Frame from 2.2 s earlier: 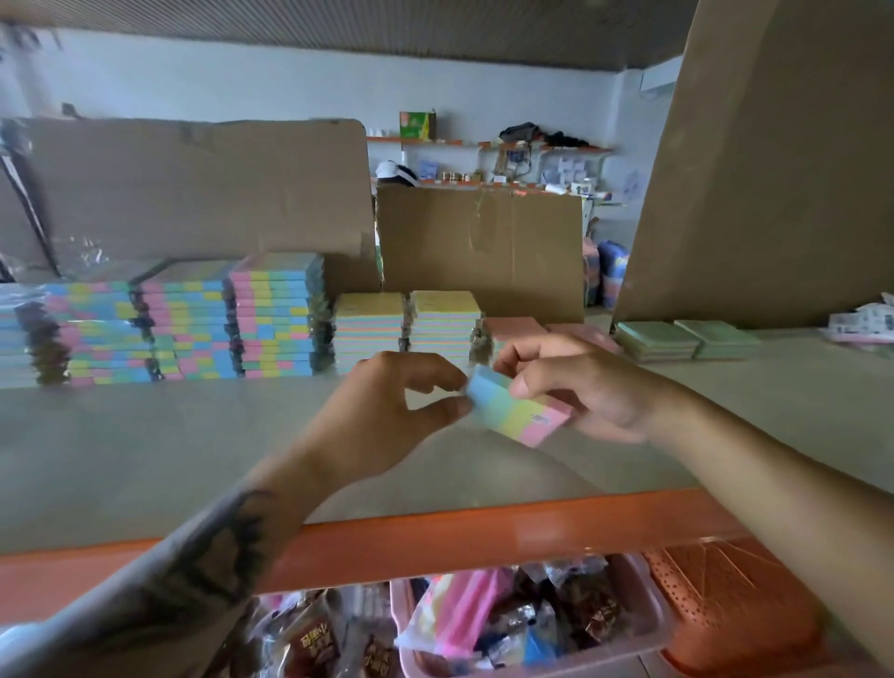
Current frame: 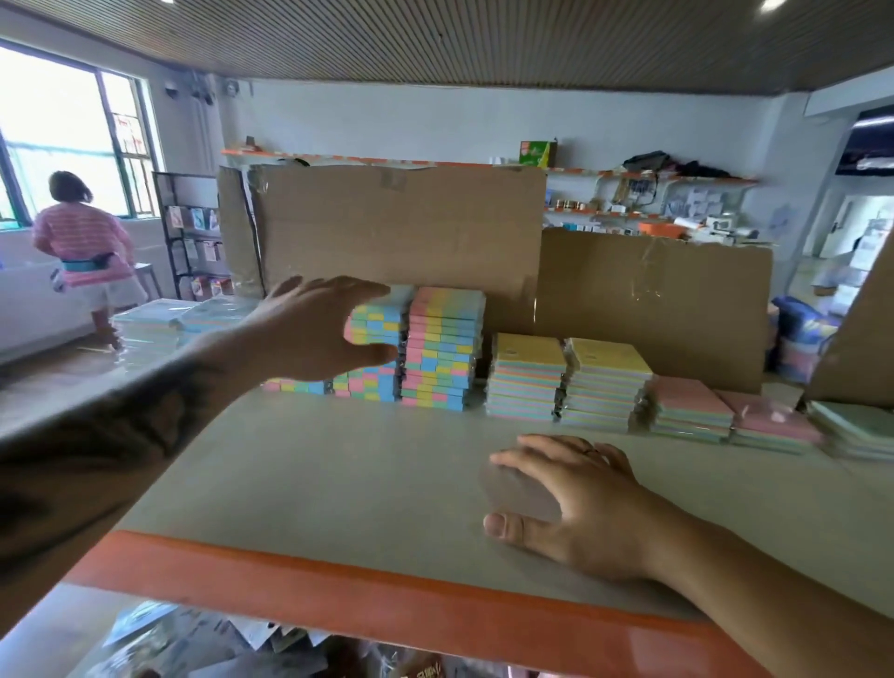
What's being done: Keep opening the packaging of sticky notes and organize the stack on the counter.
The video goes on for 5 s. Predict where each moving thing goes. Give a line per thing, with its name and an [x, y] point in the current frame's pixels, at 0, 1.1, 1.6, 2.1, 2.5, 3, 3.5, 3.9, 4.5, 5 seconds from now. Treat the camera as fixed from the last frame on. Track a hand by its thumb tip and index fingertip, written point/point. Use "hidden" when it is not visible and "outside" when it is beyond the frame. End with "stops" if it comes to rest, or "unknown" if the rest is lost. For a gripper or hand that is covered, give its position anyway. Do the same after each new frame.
pastel striped sticky note pack: hidden hidden outside outside outside outside outside outside [765, 536] [750, 539]
pastel striped sticky note pack: hidden hidden hidden hidden outside outside outside outside [724, 476] [756, 505]
left hand: [402, 349]/[388, 284] outside outside outside outside outside outside outside [797, 603]/[744, 501] [768, 557]/[714, 526]
right hand: [493, 521]/[488, 449] outside outside outside outside outside outside outside [826, 499]/[813, 496] [842, 570]/[790, 508]

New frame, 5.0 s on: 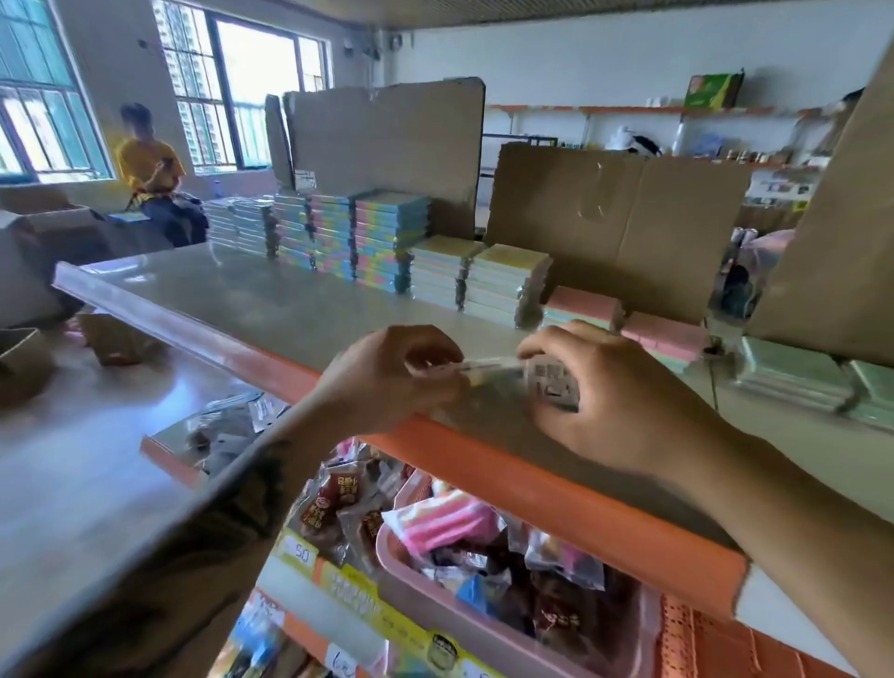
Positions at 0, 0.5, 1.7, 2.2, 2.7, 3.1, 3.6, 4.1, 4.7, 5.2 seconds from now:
pastel striped sticky note pack: [468, 369] [468, 375] [298, 270] [299, 225] [300, 189] stops
pastel striped sticky note pack: [555, 383] [550, 381] [550, 381] [550, 381] [550, 381] [550, 381] [550, 381] [576, 396] [537, 398] [554, 378]
left hand: [467, 380]/[466, 366] [443, 326]/[437, 384] [262, 297]/[300, 244] unknown
right hand: [518, 399]/[514, 357] [501, 402]/[502, 317] [266, 307]/[295, 228] [279, 315]/[322, 288] [277, 314]/[323, 291] [277, 317]/[324, 292] [335, 335]/[387, 305] [547, 436]/[565, 386] [558, 420]/[558, 405] [542, 374]/[563, 359]

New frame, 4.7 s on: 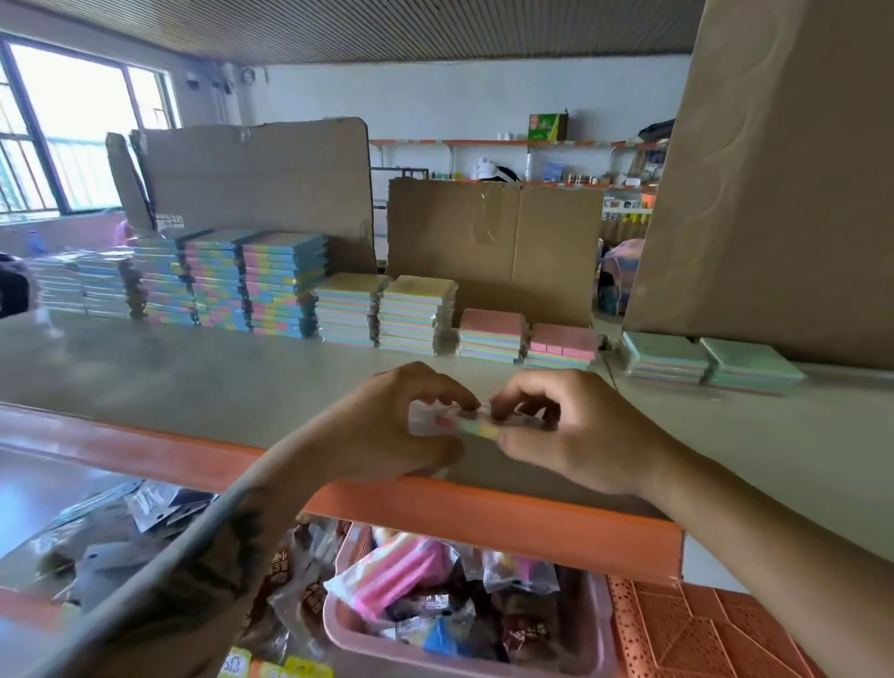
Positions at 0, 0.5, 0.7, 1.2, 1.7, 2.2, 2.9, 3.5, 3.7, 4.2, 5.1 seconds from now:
pastel striped sticky note pack: [472, 421] [490, 399] [443, 366] [343, 349] [264, 318] [281, 235] stops
left hand: [460, 446]/[478, 407] [451, 402]/[451, 394] [421, 374]/[416, 352] [292, 319]/[315, 337] [172, 312]/[221, 328] [193, 390]/[223, 347] [171, 375]/[219, 336] [613, 526]/[582, 442] [864, 604]/[758, 491] outside outside
right hand: [501, 439]/[495, 424] [477, 397]/[493, 379] [428, 375]/[464, 366] [320, 380]/[360, 301] [212, 356]/[240, 305] [250, 247]/[269, 232] [243, 273]/[254, 232] [641, 457]/[633, 403] outside/[853, 468] outside outside

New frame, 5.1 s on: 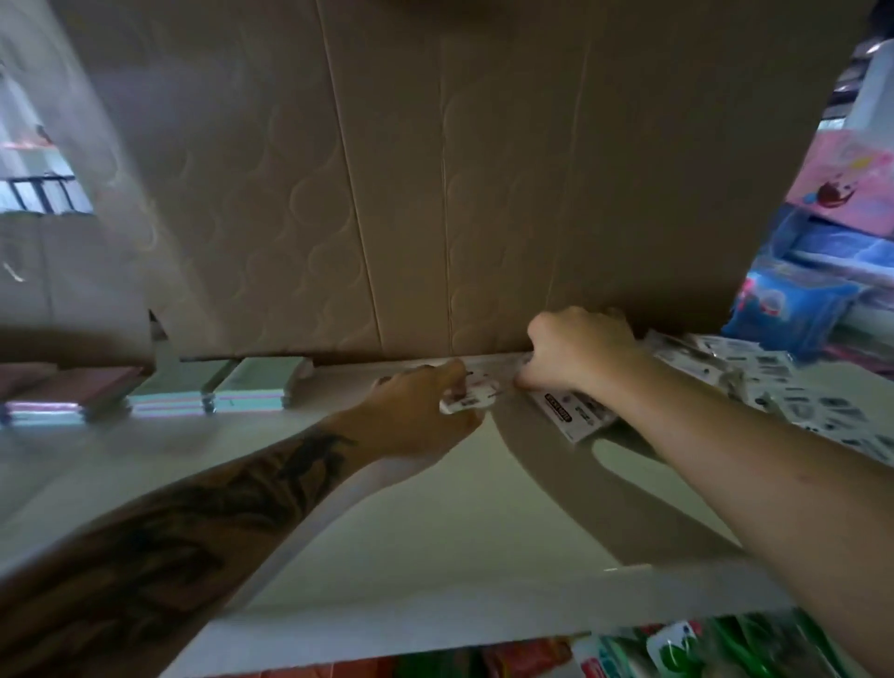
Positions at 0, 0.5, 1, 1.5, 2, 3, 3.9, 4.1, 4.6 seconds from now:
yellow sticky note pack: [471, 393] [306, 450] outside outside outside outside outside outside outside
pastel striped sticky note pack: [525, 366] [394, 395] [65, 494] outside hidden hidden outside stops
left hand: [482, 410]/[466, 392] [331, 478]/[300, 449] outside outside outside outside outside outside outside
right hand: [508, 372]/[539, 359] [402, 423]/[419, 401] [57, 539]/[90, 500] outside outside outside outside outside outside

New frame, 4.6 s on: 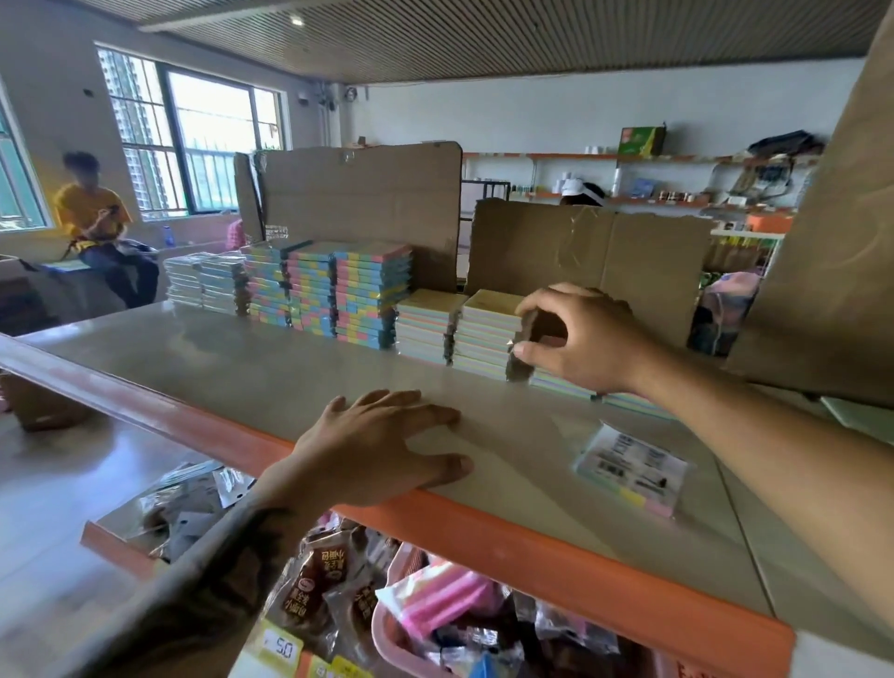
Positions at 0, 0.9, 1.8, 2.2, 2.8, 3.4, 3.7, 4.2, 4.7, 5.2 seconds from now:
pastel striped sticky note pack: [631, 468] [631, 460] [455, 356] [312, 353] [289, 227] [317, 244] stops
left hand: [472, 458]/[461, 401] [582, 459]/[569, 450] [419, 345]/[435, 357] [294, 322]/[309, 337] [207, 357]/[248, 342] [216, 369]/[251, 339] [196, 342]/[251, 328] [418, 473]/[465, 414] outside outside
right hand: [512, 348]/[516, 319] [640, 432]/[634, 446] [456, 373]/[499, 341] [282, 392]/[304, 339] [265, 251]/[291, 226] [301, 262]/[316, 244] [297, 277]/[309, 236] [503, 478]/[538, 404] outside unknown

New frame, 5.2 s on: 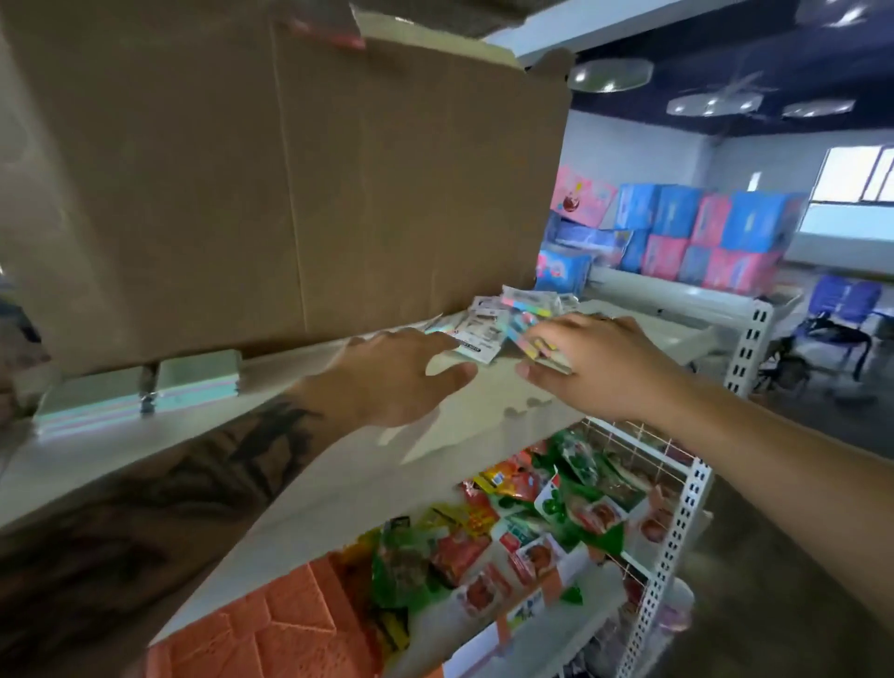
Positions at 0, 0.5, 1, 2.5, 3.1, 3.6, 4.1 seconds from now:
pink sticky note pack: [446, 324] [454, 322] [425, 331] outside outside outside outside
pastel striped sticky note pack: [532, 301] [531, 297] [523, 299] outside outside outside outside
left hand: [477, 360]/[464, 338] [481, 320]/[460, 331] [454, 334]/[449, 329] outside outside outside outside
right hand: [518, 361]/[527, 335] [529, 306]/[538, 286] [517, 310]/[528, 299] outside outside outside outside

